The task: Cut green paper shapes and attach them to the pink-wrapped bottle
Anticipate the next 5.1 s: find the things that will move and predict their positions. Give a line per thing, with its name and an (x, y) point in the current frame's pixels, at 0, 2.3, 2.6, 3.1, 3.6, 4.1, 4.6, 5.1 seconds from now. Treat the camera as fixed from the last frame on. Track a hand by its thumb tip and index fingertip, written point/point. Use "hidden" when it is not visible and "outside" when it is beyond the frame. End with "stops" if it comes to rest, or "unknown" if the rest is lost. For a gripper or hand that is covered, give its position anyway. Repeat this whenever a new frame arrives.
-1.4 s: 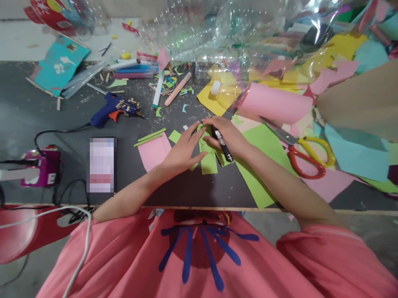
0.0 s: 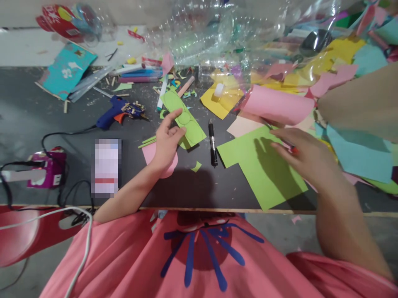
green paper strip with drawn bow: (184, 119) (197, 132) (184, 129) (189, 130) (195, 132) (187, 124) (197, 131) (187, 122)
scissors with red and yellow handles: (294, 150) (240, 171) (240, 171) (240, 171) (240, 172) (241, 173) stops
left hand: (189, 127)/(183, 113) (199, 135)/(202, 137) (198, 136)/(202, 142) (198, 134)/(204, 139) (197, 135)/(201, 142) (195, 133)/(199, 140) (197, 131)/(200, 141) (195, 132)/(197, 134)
right hand: (274, 144)/(267, 135) (244, 172)/(229, 172) (244, 170)/(227, 171) (244, 169)/(227, 170) (242, 172)/(227, 171) (243, 176)/(230, 175) (244, 176)/(230, 176) (244, 179)/(230, 177)

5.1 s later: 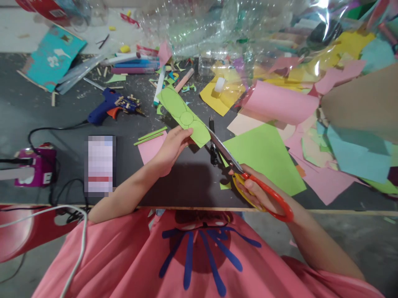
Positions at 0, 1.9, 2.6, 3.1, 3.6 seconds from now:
green paper strip with drawn bow: (185, 118) (194, 124) (194, 123) (195, 125) (197, 128)
left hand: (194, 130)/(196, 131) (201, 145)/(191, 108) (200, 145)/(188, 107) (198, 144)/(188, 106) (202, 149)/(193, 108)
right hand: (244, 180)/(229, 176) (255, 182)/(232, 183) (250, 186)/(229, 179) (256, 190)/(229, 177) (257, 192)/(228, 177)

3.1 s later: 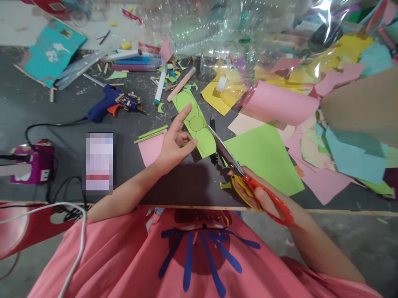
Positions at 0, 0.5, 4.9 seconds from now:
green paper strip with drawn bow: (197, 123) (199, 127) (202, 136)
left hand: (199, 142)/(189, 104) (203, 147)/(194, 106) (211, 144)/(199, 153)
right hand: (256, 189)/(229, 176) (258, 191)/(229, 176) (255, 193)/(220, 180)

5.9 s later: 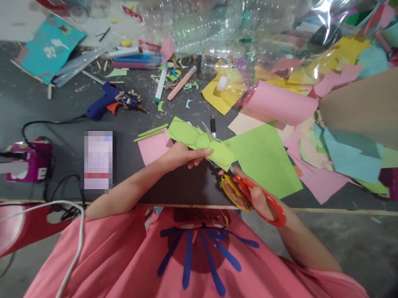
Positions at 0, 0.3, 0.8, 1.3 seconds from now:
green paper strip with drawn bow: (201, 143) (202, 143) (199, 140) (196, 133)
left hand: (217, 152)/(202, 161) (219, 152)/(197, 164) (214, 151)/(197, 160) (206, 141)/(199, 153)

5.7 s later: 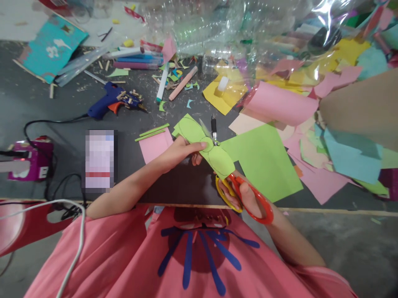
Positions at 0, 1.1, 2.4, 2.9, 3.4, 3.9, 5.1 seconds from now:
green paper strip with drawn bow: (206, 145) (203, 150) (203, 156) (199, 158) (201, 166) (198, 167) (194, 152)
scissors with red and yellow handles: (231, 178) (232, 179) (234, 180) (233, 180) (231, 178) (233, 179) (259, 152)
left hand: (211, 145)/(199, 161) (200, 133)/(195, 145) (203, 139)/(198, 149) (200, 134)/(198, 143) (207, 142)/(199, 152) (207, 143)/(198, 153) (196, 127)/(196, 141)
right hand: (245, 186)/(220, 185) (243, 187)/(221, 183) (242, 188)/(224, 185) (246, 191)/(218, 178) (247, 185)/(213, 176) (246, 186)/(216, 176) (250, 161)/(254, 150)

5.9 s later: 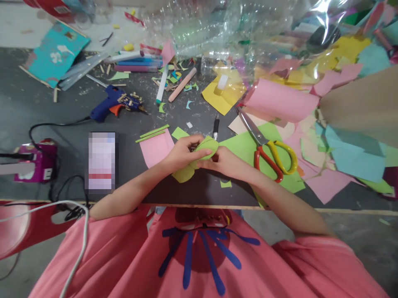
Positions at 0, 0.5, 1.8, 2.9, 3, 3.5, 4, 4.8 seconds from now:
green paper strip with drawn bow: (197, 159) (220, 131) (196, 139) (194, 136) (199, 142) (205, 142) (209, 137) (188, 119)
left hand: (216, 151)/(199, 153) (205, 139)/(196, 140) (215, 150)/(203, 154) (203, 131)/(198, 144) (210, 139)/(202, 152) (217, 163)/(206, 170) (211, 150)/(204, 123) (205, 138)/(185, 104)
right hand: (192, 166)/(206, 166) (227, 129)/(230, 137) (208, 150)/(216, 155) (266, 154)/(266, 146) (252, 155)/(250, 145) (205, 151)/(197, 133) (208, 150)/(205, 116) (257, 153)/(255, 138)

